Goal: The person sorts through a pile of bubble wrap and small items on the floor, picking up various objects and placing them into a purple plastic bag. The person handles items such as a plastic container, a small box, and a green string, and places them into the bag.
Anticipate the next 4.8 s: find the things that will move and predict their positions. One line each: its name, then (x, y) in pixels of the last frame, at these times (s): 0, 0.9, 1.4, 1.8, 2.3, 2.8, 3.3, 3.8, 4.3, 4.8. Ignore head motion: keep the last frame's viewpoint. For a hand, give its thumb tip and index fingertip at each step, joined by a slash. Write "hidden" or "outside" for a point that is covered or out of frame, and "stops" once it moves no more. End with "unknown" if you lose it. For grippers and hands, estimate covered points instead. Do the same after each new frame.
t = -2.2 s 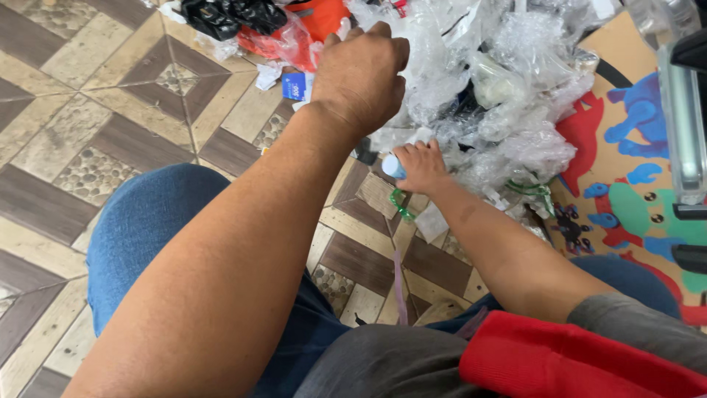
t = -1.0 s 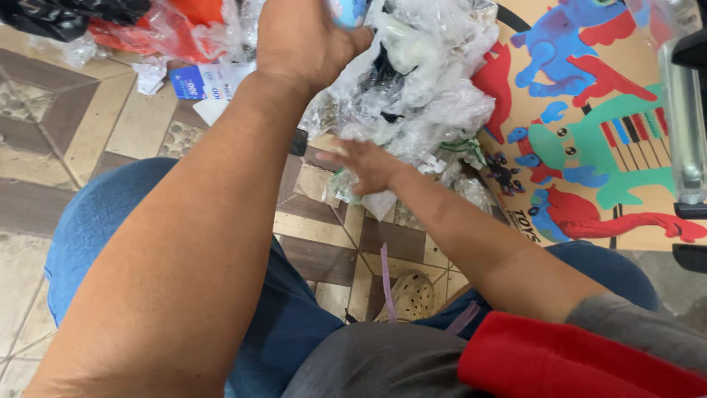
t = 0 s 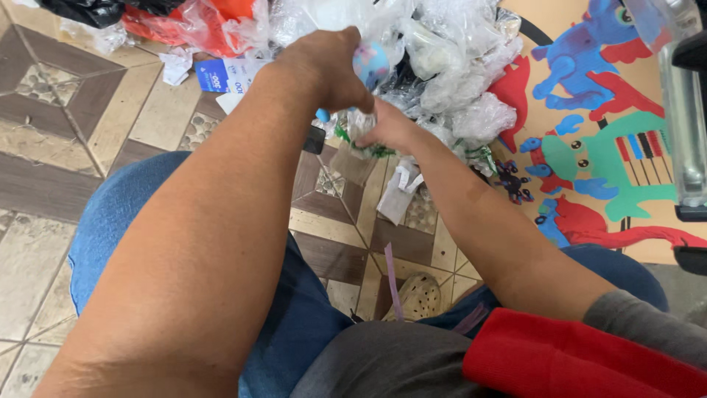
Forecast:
small light-blue cartoon box: (370, 64) (326, 13) (330, 16) (331, 27) (347, 62) (398, 149) (352, 87) (395, 112) (316, 94) (389, 128)
green string bunched with clear plastic and cardboard scrap: (357, 138) (408, 79) (423, 58) (433, 49) (503, 22) outside (543, 118) (501, 131) (532, 63) outside
blue, orange and black plastic package: (323, 114) hidden hidden hidden hidden (373, 172) hidden hidden hidden (361, 145)
left hand: (363, 104)/(346, 45) (357, 28)/(327, 23) (349, 38)/outside (341, 58)/outside (358, 95)/outside (404, 165)/(388, 86) (344, 116)/(353, 71) (377, 122)/(423, 97) (323, 127)/(321, 27) (396, 144)/(392, 97)
right hand: (355, 146)/(356, 114) (408, 67)/(438, 13) (426, 44)/outside (429, 38)/outside (472, 18)/outside outside (469, 91)/(467, 4) (403, 101)/(391, 82) (471, 33)/(473, 24) (627, 7)/outside

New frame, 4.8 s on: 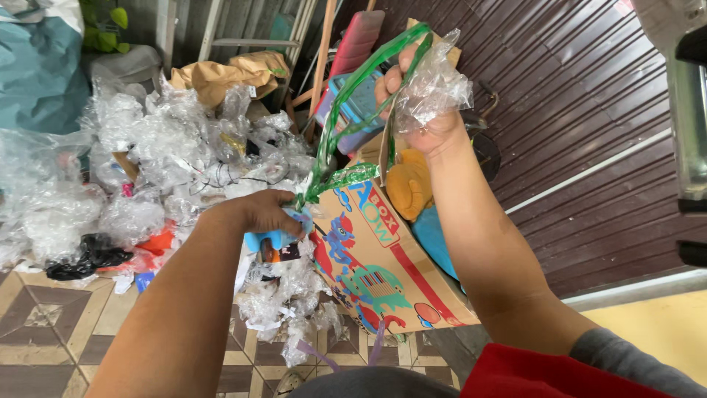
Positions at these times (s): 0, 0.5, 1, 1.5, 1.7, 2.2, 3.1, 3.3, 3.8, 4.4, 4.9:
small light-blue cartoon box: (294, 222) (293, 210) (278, 236) (230, 224) (278, 217) (284, 205) (302, 205) (307, 204) (279, 192) (284, 224) (255, 238)
green string bunched with clear plastic and cardboard scrap: (403, 94) (320, 205) (308, 231) (352, 140) (408, 131) (369, 192) (333, 207) (337, 204) (335, 184) (293, 164) (265, 188)
blue, orange and black plastic package: (270, 245) (248, 249) (224, 253) (199, 257) (259, 245) hidden hidden hidden hidden hidden hidden
left hand: (298, 236)/(296, 194) (268, 223)/(313, 193) (250, 249)/(302, 225) (240, 243)/(213, 157) (283, 233)/(254, 171) (268, 224)/(289, 190) (287, 218)/(316, 188) (294, 224)/(312, 182) (285, 216)/(278, 154) (266, 255)/(307, 196) (227, 268)/(269, 223)
right hand: (419, 80)/(405, 69) (339, 206)/(318, 159) (325, 217)/(296, 199) (370, 133)/(368, 116) (436, 93)/(423, 98) (382, 185)/(370, 168) (331, 185)/(320, 167) (328, 188)/(326, 172) (350, 174)/(357, 150) (323, 196)/(324, 183) (296, 207)/(299, 202)

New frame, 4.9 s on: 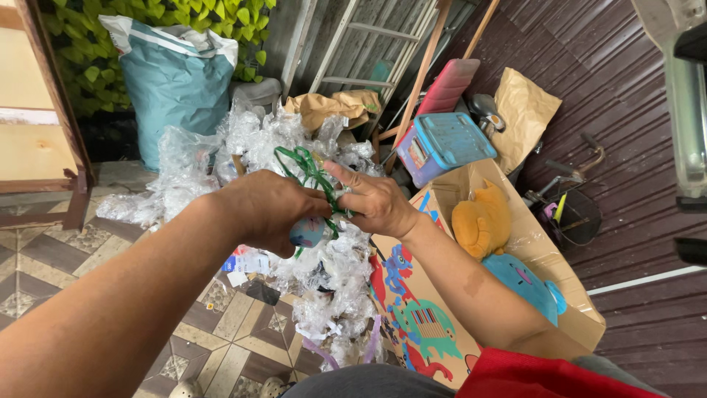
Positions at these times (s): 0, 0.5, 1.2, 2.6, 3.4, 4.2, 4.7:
small light-blue cartoon box: (308, 231) (281, 176) (232, 159) (7, 120) outside outside outside
green string bunched with clear plastic and cardboard scrap: (323, 190) (350, 185) (351, 172) (234, 139) (160, 91) (20, 54) outside
left hand: (282, 251)/(321, 220) (278, 204)/(289, 148) (247, 177)/(224, 114) (44, 144)/outside outside outside outside
right hand: (346, 212)/(349, 207) (364, 182)/(364, 137) (366, 158)/(378, 112) (247, 130)/(263, 82) (170, 83)/(163, 37) (36, 47)/outside outside

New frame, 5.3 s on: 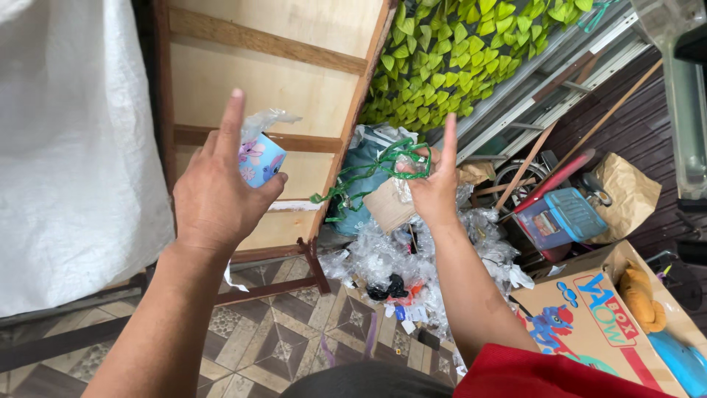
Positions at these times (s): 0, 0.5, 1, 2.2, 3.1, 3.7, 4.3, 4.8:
small light-blue cartoon box: (260, 160) (188, 136) (51, 153) hidden hidden hidden hidden hidden
green string bunched with clear plastic and cardboard scrap: (392, 177) (361, 169) (315, 153) outside outside outside outside outside
left hand: (281, 183)/(237, 99) (229, 165)/(180, 77) (137, 178)/(45, 77) unknown
right hand: (399, 169)/(444, 123) (371, 162)/(392, 120) (319, 147)/(347, 98) outside outside outside outside outside

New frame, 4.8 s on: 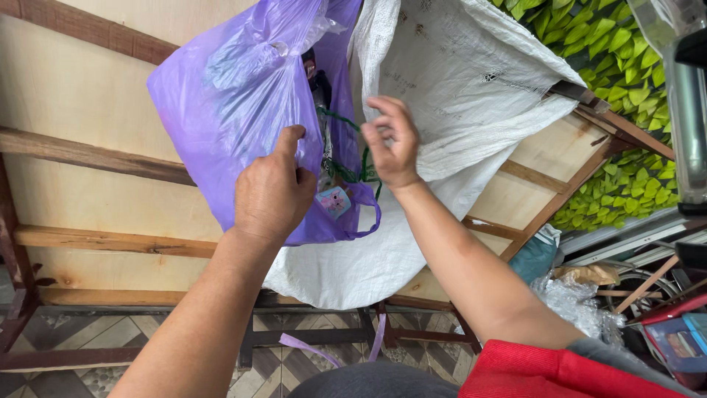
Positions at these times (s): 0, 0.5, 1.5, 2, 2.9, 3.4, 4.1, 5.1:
green string bunched with clear plastic and cardboard scrap: (348, 155) (348, 160) (358, 153) (364, 148) (364, 148) (364, 148) hidden hidden
purple plastic bag: (260, 122) (258, 126) (262, 130) (265, 128) (288, 137) (370, 183) hidden hidden
left hand: (300, 171)/(299, 130) (354, 245)/(338, 225) (389, 242)/(385, 229) (426, 232)/(434, 221) (442, 204)/(439, 170) (516, 242)/(526, 210) (618, 310)/(618, 290) (689, 332)/(690, 319)
right hand: (357, 134)/(363, 107) (364, 206)/(360, 195) (385, 167)/(382, 149) (358, 203)/(336, 199) (470, 193)/(448, 198) (553, 256)/(562, 239) (704, 395)/outside outside

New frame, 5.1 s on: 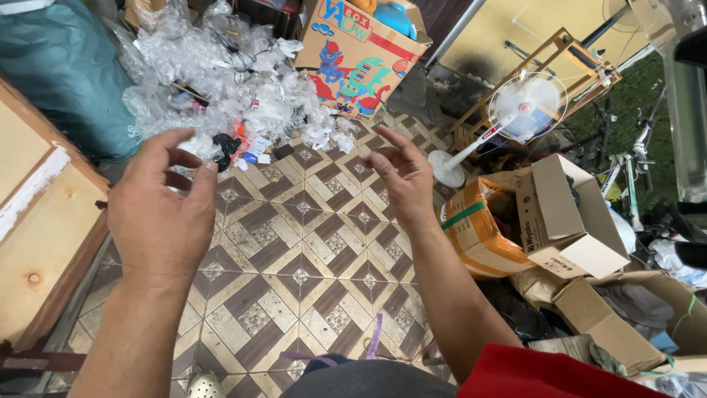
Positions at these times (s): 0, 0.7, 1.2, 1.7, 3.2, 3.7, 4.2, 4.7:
left hand: (211, 169)/(193, 143) (294, 108)/(286, 90) (331, 78)/(323, 70) (341, 49)/(336, 45) (358, 11)/(351, 7) (351, 8)/(344, 1) (338, 31)/(328, 23) (329, 48)/(321, 44)
right hand: (376, 160)/(378, 137) (414, 110)/(412, 97) (442, 74)/(439, 64) (441, 56)/(437, 49) (420, 16)/(418, 5) (408, 18)/(405, 8) (382, 29)/(376, 21) (362, 45)/(355, 42)

